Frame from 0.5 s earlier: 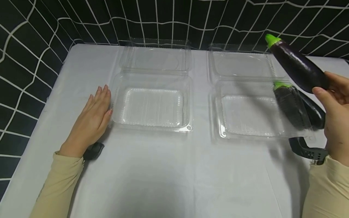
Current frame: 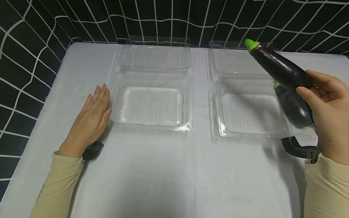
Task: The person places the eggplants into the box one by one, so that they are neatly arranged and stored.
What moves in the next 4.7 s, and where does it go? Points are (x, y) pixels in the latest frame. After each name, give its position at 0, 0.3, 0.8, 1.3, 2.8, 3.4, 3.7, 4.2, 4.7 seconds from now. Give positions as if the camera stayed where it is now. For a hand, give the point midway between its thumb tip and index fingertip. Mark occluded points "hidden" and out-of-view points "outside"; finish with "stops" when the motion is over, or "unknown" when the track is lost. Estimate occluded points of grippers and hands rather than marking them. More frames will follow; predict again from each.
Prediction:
dark purple eggplant with green stem: (280, 67) (270, 69) (258, 72) (248, 75) (219, 85) (209, 91) (206, 94) (197, 101) (184, 109)
right hand: (302, 82) (293, 84) (282, 86) (276, 88) (251, 96) (243, 100) (240, 102) (231, 106) (218, 113)

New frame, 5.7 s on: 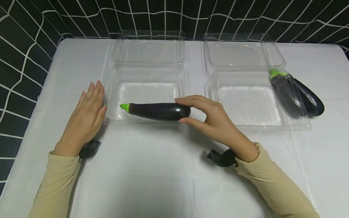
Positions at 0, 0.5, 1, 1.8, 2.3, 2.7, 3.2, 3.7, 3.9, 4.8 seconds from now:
dark purple eggplant with green stem: (157, 111) (149, 109) (147, 111) stops
right hand: (189, 112) (178, 110) (174, 110) (175, 112) (175, 112) (175, 112) (176, 111) (187, 107) (189, 107) (205, 103)

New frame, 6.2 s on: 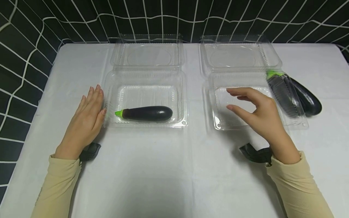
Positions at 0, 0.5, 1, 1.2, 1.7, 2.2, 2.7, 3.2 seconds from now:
right hand: (235, 100) (241, 98) (251, 94) (255, 92) (265, 89) (281, 87) (305, 85) (321, 86)

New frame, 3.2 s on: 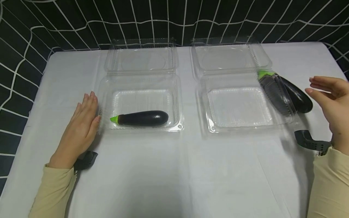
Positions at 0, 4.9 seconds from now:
dark purple eggplant with green stem: (293, 93) (300, 83)

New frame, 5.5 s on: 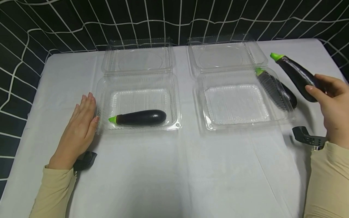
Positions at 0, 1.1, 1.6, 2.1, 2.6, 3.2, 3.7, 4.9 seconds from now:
dark purple eggplant with green stem: (298, 74) (296, 72) (295, 71) (294, 71) (295, 70) (291, 68) (285, 68) (274, 67)
right hand: (309, 83) (309, 81) (307, 80) (307, 79) (308, 78) (306, 77) (299, 77) (289, 75)

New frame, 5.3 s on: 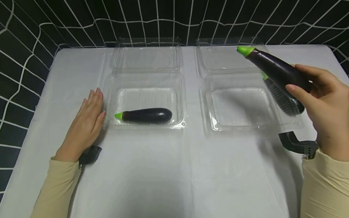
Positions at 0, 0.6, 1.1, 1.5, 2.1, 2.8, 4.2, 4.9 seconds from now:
dark purple eggplant with green stem: (275, 69) (258, 71) (243, 71) (227, 72) (212, 75) (192, 81) (152, 87) (148, 96)
right hand: (291, 79) (275, 80) (261, 80) (245, 81) (233, 83) (216, 88) (177, 90) (170, 98)

